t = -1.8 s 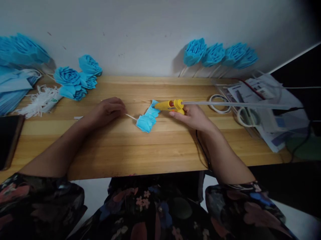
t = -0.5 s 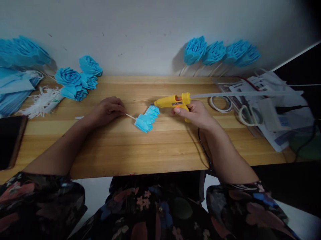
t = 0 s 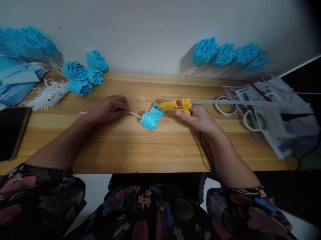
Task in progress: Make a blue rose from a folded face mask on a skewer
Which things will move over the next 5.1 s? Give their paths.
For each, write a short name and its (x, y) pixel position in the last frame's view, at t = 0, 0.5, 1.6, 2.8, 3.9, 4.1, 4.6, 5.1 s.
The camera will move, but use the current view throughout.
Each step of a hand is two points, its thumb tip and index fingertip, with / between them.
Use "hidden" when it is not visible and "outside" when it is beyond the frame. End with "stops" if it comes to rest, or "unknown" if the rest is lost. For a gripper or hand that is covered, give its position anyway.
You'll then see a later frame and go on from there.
yellow hot glue gun: (178, 105) (176, 107) (179, 107) (182, 109) (189, 105) (189, 104) (187, 104) (186, 102)
right hand: (173, 114)/(174, 116) (171, 114)/(174, 117) (173, 114)/(173, 113) (177, 117)/(179, 118) (182, 113)/(188, 116) (182, 112)/(189, 116) (182, 113)/(188, 116) (180, 110)/(184, 114)

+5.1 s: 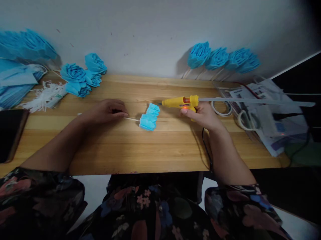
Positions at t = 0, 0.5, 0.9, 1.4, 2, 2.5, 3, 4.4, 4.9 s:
yellow hot glue gun: (183, 103) (182, 101) (180, 101) (178, 103) (175, 104) (174, 104) (175, 104) (178, 105) (177, 106)
left hand: (129, 115)/(125, 119) (132, 103)/(133, 103) (146, 101)/(147, 102) (148, 104)/(149, 106) (147, 103)/(148, 106) (147, 103)/(148, 106) (147, 103)/(148, 107) stops
right hand: (177, 111)/(181, 115) (177, 108)/(179, 114) (175, 109)/(178, 115) (173, 111)/(177, 116) (170, 111)/(178, 116) (169, 111)/(177, 116) (170, 111)/(175, 115) (172, 113)/(172, 110) (172, 114)/(171, 110)

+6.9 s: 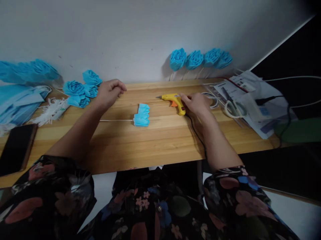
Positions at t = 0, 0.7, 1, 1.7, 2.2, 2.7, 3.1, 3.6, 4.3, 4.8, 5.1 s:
yellow hot glue gun: (174, 101) (168, 98) stops
left hand: (123, 90)/(126, 92) (127, 116)/(127, 118) (128, 121)/(128, 121) (128, 121)/(130, 123) (128, 121)/(130, 123) (129, 118)/(130, 121) (127, 117)/(129, 120) stops

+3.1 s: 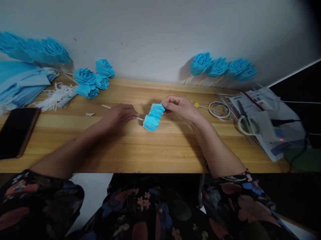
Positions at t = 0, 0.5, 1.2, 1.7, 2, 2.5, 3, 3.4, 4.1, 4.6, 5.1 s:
left hand: (137, 116)/(137, 119) (137, 115)/(137, 119) (137, 115)/(137, 118) (136, 115)/(137, 119) (137, 115)/(137, 117) (134, 111)/(135, 113) (134, 111)/(135, 112) (134, 111)/(135, 113) (135, 113)/(135, 115) stops
right hand: (159, 105)/(162, 108) (156, 106)/(160, 109) (154, 107)/(158, 110) (155, 100)/(159, 106) (154, 103)/(156, 107) (156, 105)/(153, 105) (156, 110)/(151, 105) (156, 110)/(150, 105) (156, 110)/(153, 110) (156, 110)/(153, 111) (154, 113)/(150, 112)

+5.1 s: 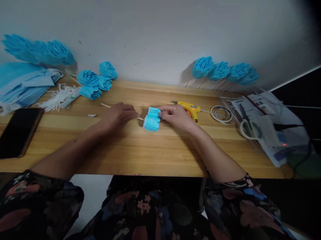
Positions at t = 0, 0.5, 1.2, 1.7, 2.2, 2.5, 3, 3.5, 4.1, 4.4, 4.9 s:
left hand: (136, 115)/(137, 119) (136, 116)/(137, 118) (138, 117)/(140, 117) (140, 119)/(144, 122) (140, 120)/(147, 120) (138, 118)/(147, 120) (137, 120)/(149, 120) (138, 119)/(148, 122) (137, 117)/(145, 119) (138, 118)/(146, 119) (139, 118)/(148, 119)
right hand: (155, 115)/(151, 114) (155, 116)/(148, 115) (153, 118)/(149, 117) (154, 118)/(148, 118) (154, 117)/(148, 116) (156, 117)/(149, 116) (157, 114)/(151, 115) (154, 115)/(149, 117) (157, 118)/(150, 118) (158, 118)/(149, 119) (160, 119)/(148, 122)

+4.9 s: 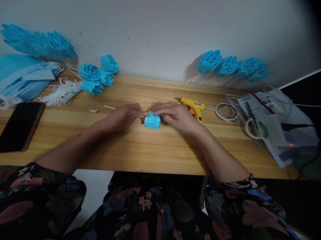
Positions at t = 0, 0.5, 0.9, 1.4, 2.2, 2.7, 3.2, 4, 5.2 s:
blue mask rose on a skewer: (152, 121) (152, 121) (152, 121) (153, 117) (152, 103) (179, 95) (175, 98) (171, 99) (160, 68)
left hand: (141, 115)/(150, 116) (141, 115)/(148, 117) (139, 115)/(148, 117) (141, 113)/(148, 114) (144, 110)/(148, 109) (175, 103)/(173, 101) (168, 104)/(162, 105) (166, 103)/(160, 105) (161, 81)/(159, 81)
right hand: (163, 116)/(150, 118) (164, 114)/(152, 117) (164, 113)/(152, 117) (166, 106)/(156, 101) (151, 131)/(155, 76) (162, 114)/(181, 59) (157, 116)/(183, 60) (160, 117)/(163, 80) (174, 83)/(175, 55)

